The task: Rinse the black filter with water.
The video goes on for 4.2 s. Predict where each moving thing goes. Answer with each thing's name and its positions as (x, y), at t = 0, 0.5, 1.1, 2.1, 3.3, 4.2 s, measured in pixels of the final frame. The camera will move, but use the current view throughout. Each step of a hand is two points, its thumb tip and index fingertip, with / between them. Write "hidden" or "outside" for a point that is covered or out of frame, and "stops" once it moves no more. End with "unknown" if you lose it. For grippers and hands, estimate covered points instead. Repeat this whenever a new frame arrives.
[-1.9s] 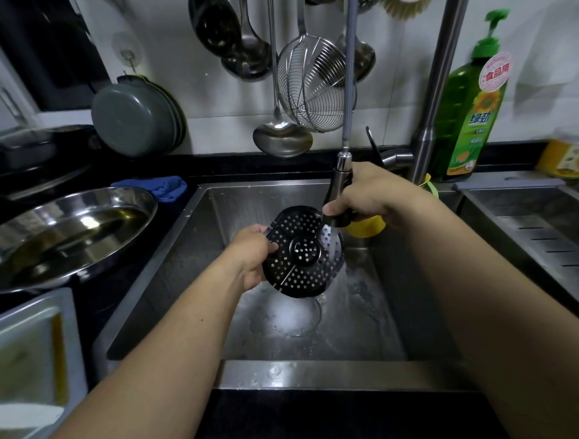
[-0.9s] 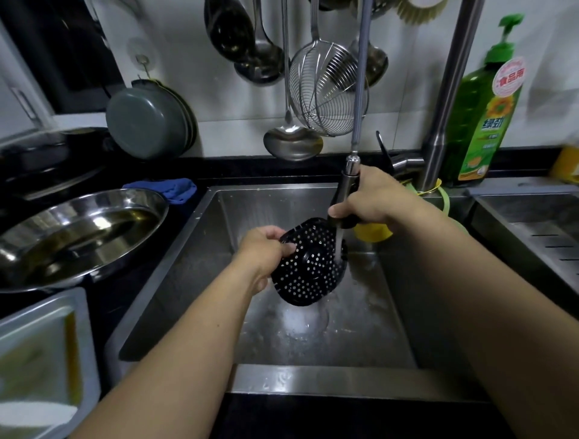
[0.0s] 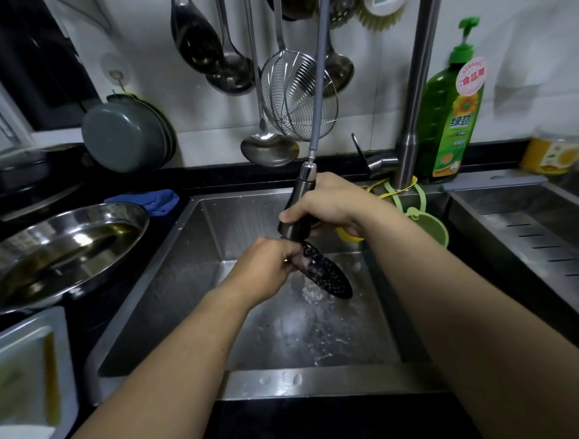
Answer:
black perforated round filter: (321, 270) (329, 273) (334, 273) (280, 318) (330, 278) (280, 252)
pull-out faucet spray head: (299, 201) (348, 200) (333, 193) (299, 25) stops
faucet lever handle: (361, 154) (361, 154) (361, 154) (361, 154) (360, 143) (372, 142)
left hand: (297, 265)/(299, 267) (294, 260)/(299, 265) (298, 264)/(301, 264) (273, 275)/(272, 277) (335, 252)/(337, 251) (256, 237)/(251, 233)
right hand: (282, 220)/(294, 204) (333, 219)/(339, 208) (314, 209)/(327, 190) (312, 237)/(301, 237) (376, 169)/(363, 150) (381, 220)/(355, 195)

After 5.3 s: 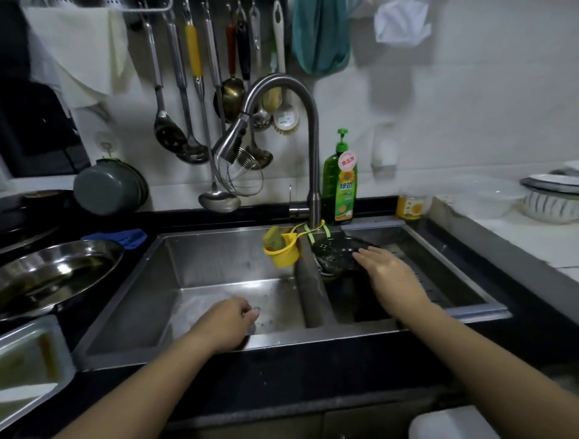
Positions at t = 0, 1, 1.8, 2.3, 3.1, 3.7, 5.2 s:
black perforated round filter: (344, 251) (363, 251) (372, 239) (349, 239) (257, 254) (243, 272) (196, 297)
left hand: (255, 309)/(248, 324) (261, 311)/(251, 330) (263, 309)/(250, 332) (262, 310)/(250, 332) (247, 287)/(244, 276) (217, 268)/(224, 266) (170, 281)/(177, 280)
right hand: (377, 277)/(359, 253) (359, 266)/(372, 253) (387, 260)/(395, 254) (375, 252)/(373, 245) (290, 257)/(286, 251) (275, 257)/(271, 252) (183, 256)/(179, 256)

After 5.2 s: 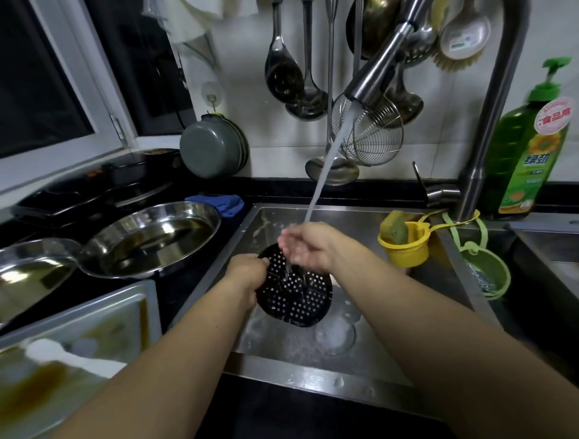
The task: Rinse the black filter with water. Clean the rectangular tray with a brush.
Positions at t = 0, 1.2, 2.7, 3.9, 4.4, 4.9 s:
black perforated round filter: (294, 288) (290, 295) (564, 272) hidden hidden outside
greasy rectangular metal tray: (72, 358) (72, 358) (72, 358) (55, 374) (54, 359) (275, 303)
white cleaning brush: (74, 359) (74, 359) (74, 359) (49, 366) (37, 309) (338, 256)
left hand: (266, 263)/(274, 263) (273, 258)/(270, 264) (378, 337)/(363, 345) outside outside (194, 333)/(183, 337)
right hand: (284, 236)/(280, 236) (410, 205)/(408, 193) (545, 300)/(564, 267) (115, 365)/(119, 359) (124, 317)/(110, 315) (383, 286)/(373, 283)

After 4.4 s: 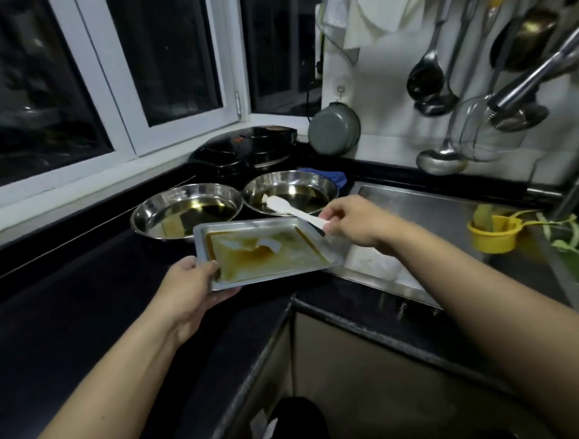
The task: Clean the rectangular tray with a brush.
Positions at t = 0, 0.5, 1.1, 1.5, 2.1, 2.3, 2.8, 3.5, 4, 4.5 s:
greasy rectangular metal tray: (267, 251) (391, 252) (377, 294) (383, 298) (384, 298) (379, 292) (375, 286) (374, 281) (368, 274) (369, 269)
white cleaning brush: (295, 213) (466, 219) (346, 242) (317, 250) (325, 244) (335, 239) (327, 237) (320, 250) (321, 254) (315, 289)
left hand: (217, 262)/(225, 264) (352, 253)/(351, 252) (317, 274)/(304, 271) (314, 272)/(311, 254) (313, 272)/(309, 256) (312, 273)/(307, 257) (312, 271)/(308, 255) (310, 273)/(304, 257) (334, 304)/(310, 233) (333, 304)/(303, 225)
right hand: (324, 231)/(320, 227) (496, 248)/(490, 243) (369, 248)/(348, 239) (342, 253)/(318, 243) (352, 250)/(331, 237) (361, 246)/(338, 234) (349, 251)/(331, 237) (345, 255)/(323, 248) (345, 258)/(322, 248) (345, 291)/(318, 284)

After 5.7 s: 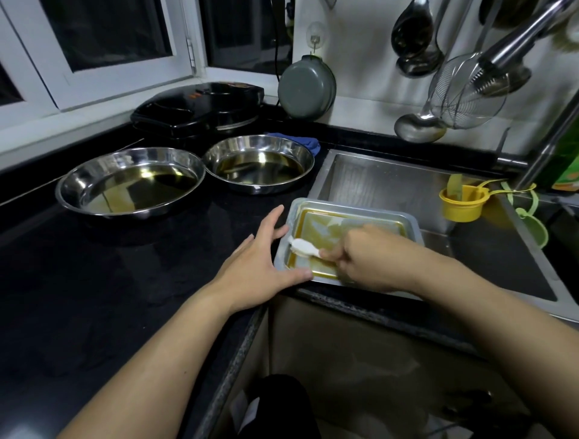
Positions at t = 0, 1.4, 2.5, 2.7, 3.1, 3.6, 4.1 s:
greasy rectangular metal tray: (351, 246) (352, 242) (349, 237) stops
white cleaning brush: (308, 249) (307, 248) (334, 263) (309, 261) (305, 259) (306, 259) (292, 255)
left hand: (314, 273)/(282, 200) (315, 271)/(293, 221) (314, 271)/(286, 221) (314, 270)/(286, 220) (311, 272)/(283, 222) (312, 270)/(284, 220) (308, 274)/(276, 211)
right hand: (330, 254)/(315, 251) (324, 250)/(334, 261) (367, 264)/(345, 264) (337, 260)/(317, 259) (323, 261)/(317, 264) (333, 261)/(313, 261) (320, 253)/(298, 250)

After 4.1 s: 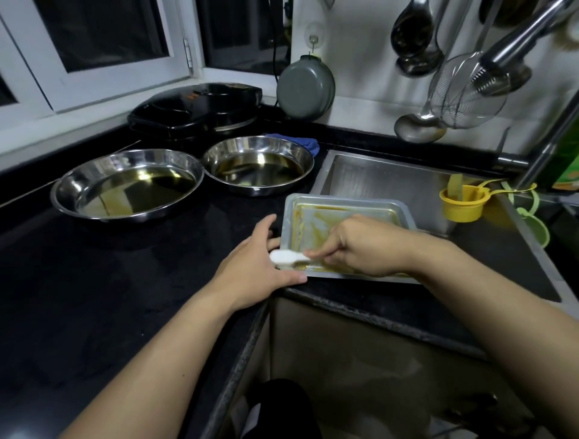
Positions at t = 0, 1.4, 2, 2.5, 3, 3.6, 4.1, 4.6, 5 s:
greasy rectangular metal tray: (349, 237) (354, 237) (357, 245) (356, 244) (358, 244) (357, 248) (356, 258) (357, 264) (356, 266)
white cleaning brush: (293, 258) (375, 273) (375, 273) (372, 269) (321, 267) (318, 212) (366, 222) (351, 221) (314, 199)
left hand: (310, 277)/(276, 213) (291, 250)/(301, 231) (285, 251)/(288, 220) (284, 250)/(286, 219) (286, 253)/(288, 218) (292, 257)/(292, 220) (288, 254)/(291, 215) (284, 256)/(292, 218) (291, 260)/(290, 224)
right hand: (322, 256)/(300, 253) (408, 278)/(383, 270) (407, 274)/(385, 270) (400, 275)/(382, 274) (348, 264)/(328, 264) (338, 214)/(326, 213) (384, 219)/(382, 218) (377, 223)/(362, 215) (339, 216)/(320, 209)

